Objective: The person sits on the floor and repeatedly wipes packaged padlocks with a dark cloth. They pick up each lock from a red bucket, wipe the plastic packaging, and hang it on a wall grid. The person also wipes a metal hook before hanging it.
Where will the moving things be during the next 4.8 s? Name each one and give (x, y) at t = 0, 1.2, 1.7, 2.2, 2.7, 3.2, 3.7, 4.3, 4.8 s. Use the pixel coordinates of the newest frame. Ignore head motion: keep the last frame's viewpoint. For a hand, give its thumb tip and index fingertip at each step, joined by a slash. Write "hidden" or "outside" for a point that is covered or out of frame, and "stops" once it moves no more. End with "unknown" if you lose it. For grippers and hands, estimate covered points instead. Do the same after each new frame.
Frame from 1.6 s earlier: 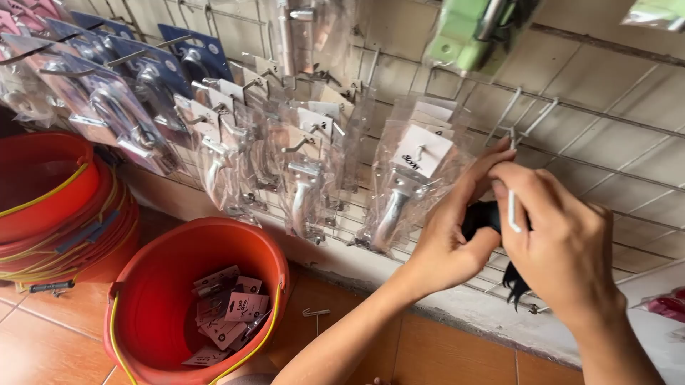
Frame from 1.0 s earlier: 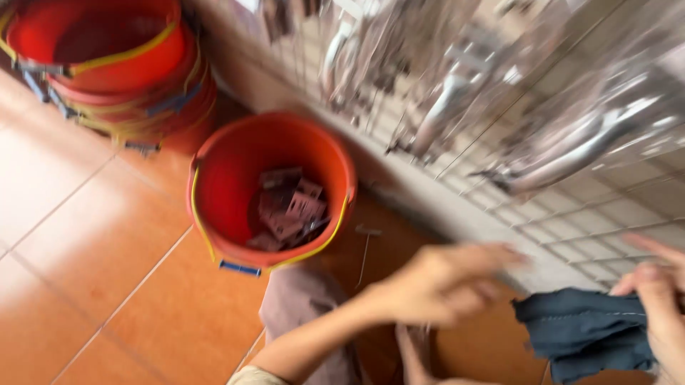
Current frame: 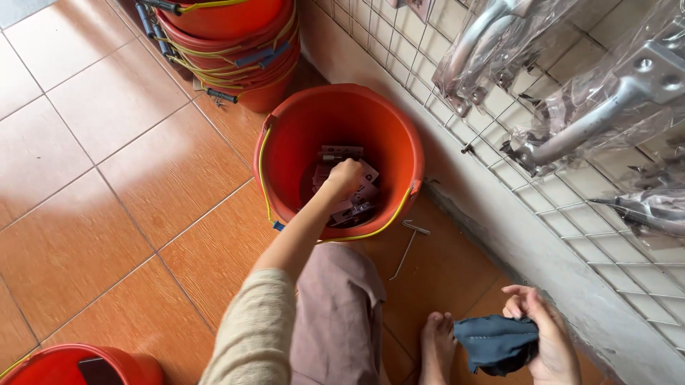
dark blue cloth: (497, 342) (437, 310) (462, 273) (388, 201) (422, 222) (430, 220) (417, 248) (413, 273) (429, 249)
packaged padlock on blue L30 card: (361, 189) (404, 229) (416, 240) (420, 242) (425, 264) (411, 258) (404, 245) (409, 247) (415, 261)
left hand: (352, 184)/(352, 186) (347, 225)/(413, 188) (372, 228)/(425, 211) (381, 232)/(426, 221) (396, 233)/(438, 237) (388, 230)/(425, 223) (375, 224)/(411, 207) (372, 226)/(412, 210) (393, 229)/(435, 234)
right hand: (530, 292)/(507, 291) (434, 261)/(433, 238) (527, 260)/(525, 248) (407, 264)/(389, 236) (447, 243)/(432, 214) (409, 242)/(413, 229) (417, 278)/(403, 258) (423, 292)/(405, 279) (440, 261)/(426, 235)

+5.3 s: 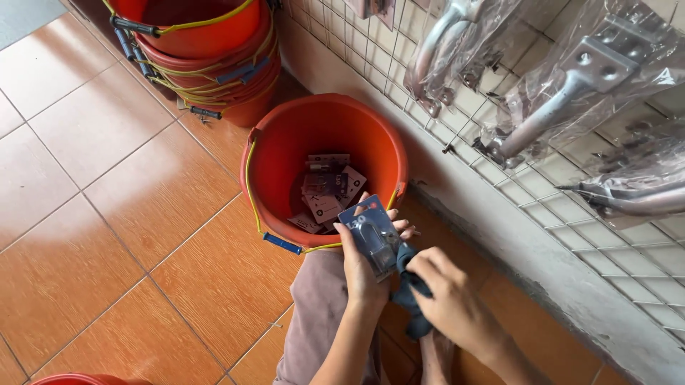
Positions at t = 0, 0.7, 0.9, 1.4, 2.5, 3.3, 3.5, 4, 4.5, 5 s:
dark blue cloth: (412, 291) (402, 258) (402, 257) (397, 299) outside outside outside outside outside outside
packaged padlock on blue L30 card: (374, 236) (387, 254) (391, 252) (396, 241) outside outside outside outside outside outside
left hand: (334, 224)/(366, 196) (361, 227)/(407, 212) (378, 225)/(422, 208) (384, 216)/(403, 192) outside outside outside outside outside outside
right hand: (414, 288)/(408, 270) (403, 269)/(404, 258) (417, 271)/(389, 247) (414, 304)/(392, 296) outside outside outside outside outside outside

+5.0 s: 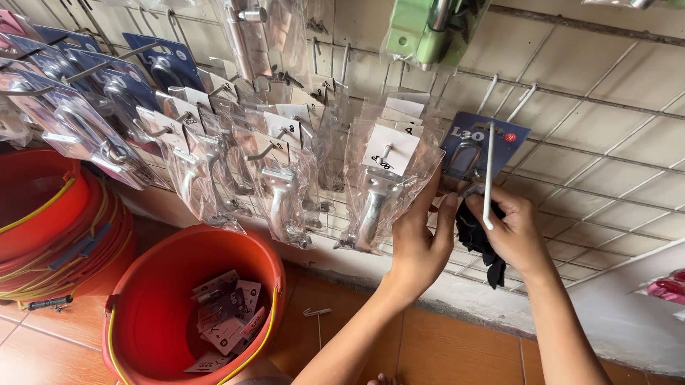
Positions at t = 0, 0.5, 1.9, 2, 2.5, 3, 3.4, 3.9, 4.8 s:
dark blue cloth: (478, 235) (485, 240) (491, 269) (455, 307) (352, 351) (355, 371) (360, 370) stops
packaged padlock on blue L30 card: (222, 308) (222, 308) (222, 308) (222, 308) (222, 308) (230, 328) (223, 324) (93, 333) (231, 349)
left hand: (453, 202)/(437, 167) (474, 208)/(440, 165) (449, 284)/(441, 235) (418, 328)/(425, 299) (191, 308)/(194, 308) (263, 326)/(251, 325) (211, 310)/(221, 305) (99, 288)/(101, 304) (269, 320)/(267, 323)
right hand: (470, 199)/(464, 202) (479, 196)/(468, 201) (513, 224)/(523, 220) (459, 258)/(460, 257) (338, 346)/(329, 317) (340, 363)/(333, 342) (345, 364)/(337, 343) (343, 365)/(336, 346) (346, 364)/(341, 347)

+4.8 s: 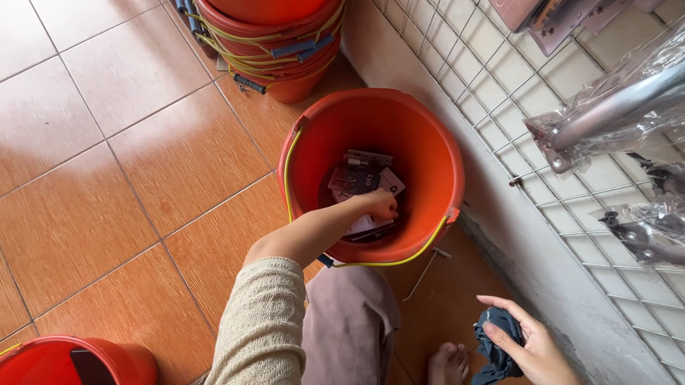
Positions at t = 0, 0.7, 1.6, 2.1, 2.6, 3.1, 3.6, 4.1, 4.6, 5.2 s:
dark blue cloth: (499, 344) (497, 341) (463, 329) (449, 326) (443, 325) (493, 361) outside (499, 303) (470, 358) (464, 351)
packaged padlock on blue L30 card: (360, 180) (360, 180) (375, 165) (397, 133) (387, 151) (368, 215) (404, 235) stops
white metal display hook: (425, 272) (425, 272) (431, 276) (435, 271) (440, 270) (491, 281) (479, 319) (478, 289) (472, 365) (490, 354)
left hand: (394, 215)/(388, 215) (376, 152)/(375, 158) (364, 159)/(371, 151) (380, 135)/(382, 131) (397, 139)/(403, 154) (381, 215)/(373, 188) (490, 261)/(516, 257) (478, 285)/(486, 247) (494, 309)/(485, 253) (484, 311)/(490, 288)
right hand: (486, 326)/(481, 305) (487, 316)/(480, 298) (420, 297)/(435, 295) (426, 304)/(434, 307) (437, 300)/(433, 302) (493, 327)/(488, 334) (485, 370)/(483, 371) (490, 300)/(495, 284) (475, 327)/(469, 322) (460, 318)/(452, 313)

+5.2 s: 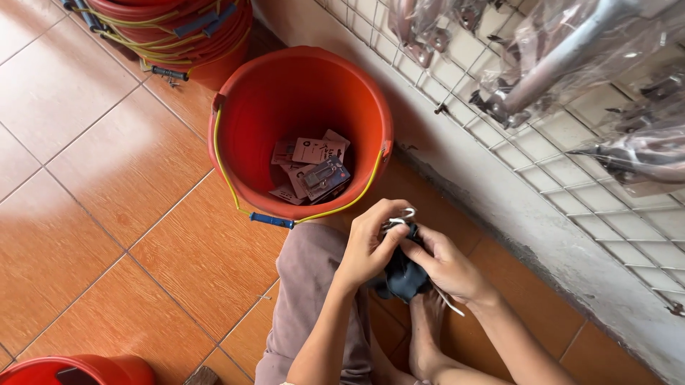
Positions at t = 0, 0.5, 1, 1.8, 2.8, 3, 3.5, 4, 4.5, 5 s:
dark blue cloth: (405, 273) (412, 279) (407, 266) (422, 218) (430, 213) (442, 209) (558, 232) (457, 232) (467, 249) (475, 230)
white metal display hook: (425, 267) (413, 281) (421, 287) (403, 257) (382, 235) (393, 245) (399, 245) (431, 253) (439, 253) (440, 250)
left hand: (410, 229)/(415, 208) (390, 212)/(418, 216) (402, 230)/(426, 224) (377, 206)/(416, 206) (401, 217)/(418, 196) (410, 247)/(422, 189) (409, 250)/(420, 179) (445, 252)/(447, 194) (456, 255)/(466, 197) (449, 245)/(463, 201)
right hand: (396, 244)/(389, 242) (409, 280)/(389, 260) (404, 272)/(393, 259) (408, 233)/(414, 201) (417, 216)/(435, 232) (423, 221)/(441, 220) (568, 230)/(587, 202) (461, 217)/(464, 194) (496, 219)/(475, 206) (491, 210)/(468, 185)

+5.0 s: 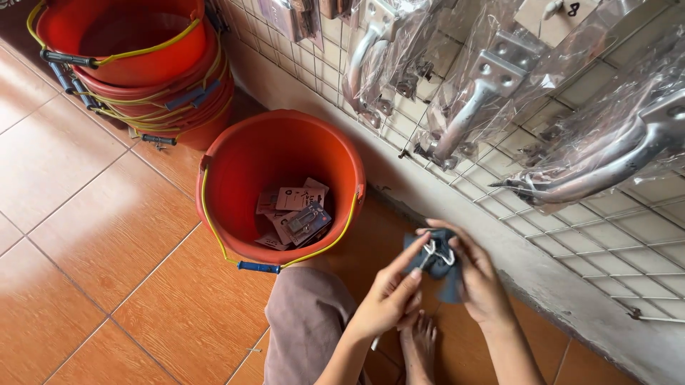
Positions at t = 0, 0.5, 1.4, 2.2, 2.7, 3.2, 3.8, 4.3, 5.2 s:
dark blue cloth: (441, 262) (465, 265) (397, 312) (443, 318) (430, 285) (407, 272) (410, 272) (414, 285) (417, 294)
white metal display hook: (412, 283) (423, 268) (391, 280) (403, 288) (386, 234) (369, 228) (370, 226) (369, 241) (437, 301)
red bucket with yellow handle: (281, 188) (281, 188) (281, 188) (281, 188) (279, 191) (303, 196) (293, 192) stops
left hand: (418, 277)/(427, 237) (418, 279)/(414, 233) (401, 286)/(406, 260) (395, 251)/(382, 258) (352, 236)/(331, 218) (348, 268)/(338, 244) (346, 253)/(336, 238) (337, 227)/(345, 206) (408, 264)/(423, 245)
right hand: (451, 243)/(431, 223) (487, 220)/(466, 218) (399, 288)/(392, 282) (442, 316)/(449, 317) (428, 267)/(432, 277) (407, 258)/(410, 265) (410, 257)/(414, 267) (412, 270)/(415, 280) (424, 272)/(406, 275)

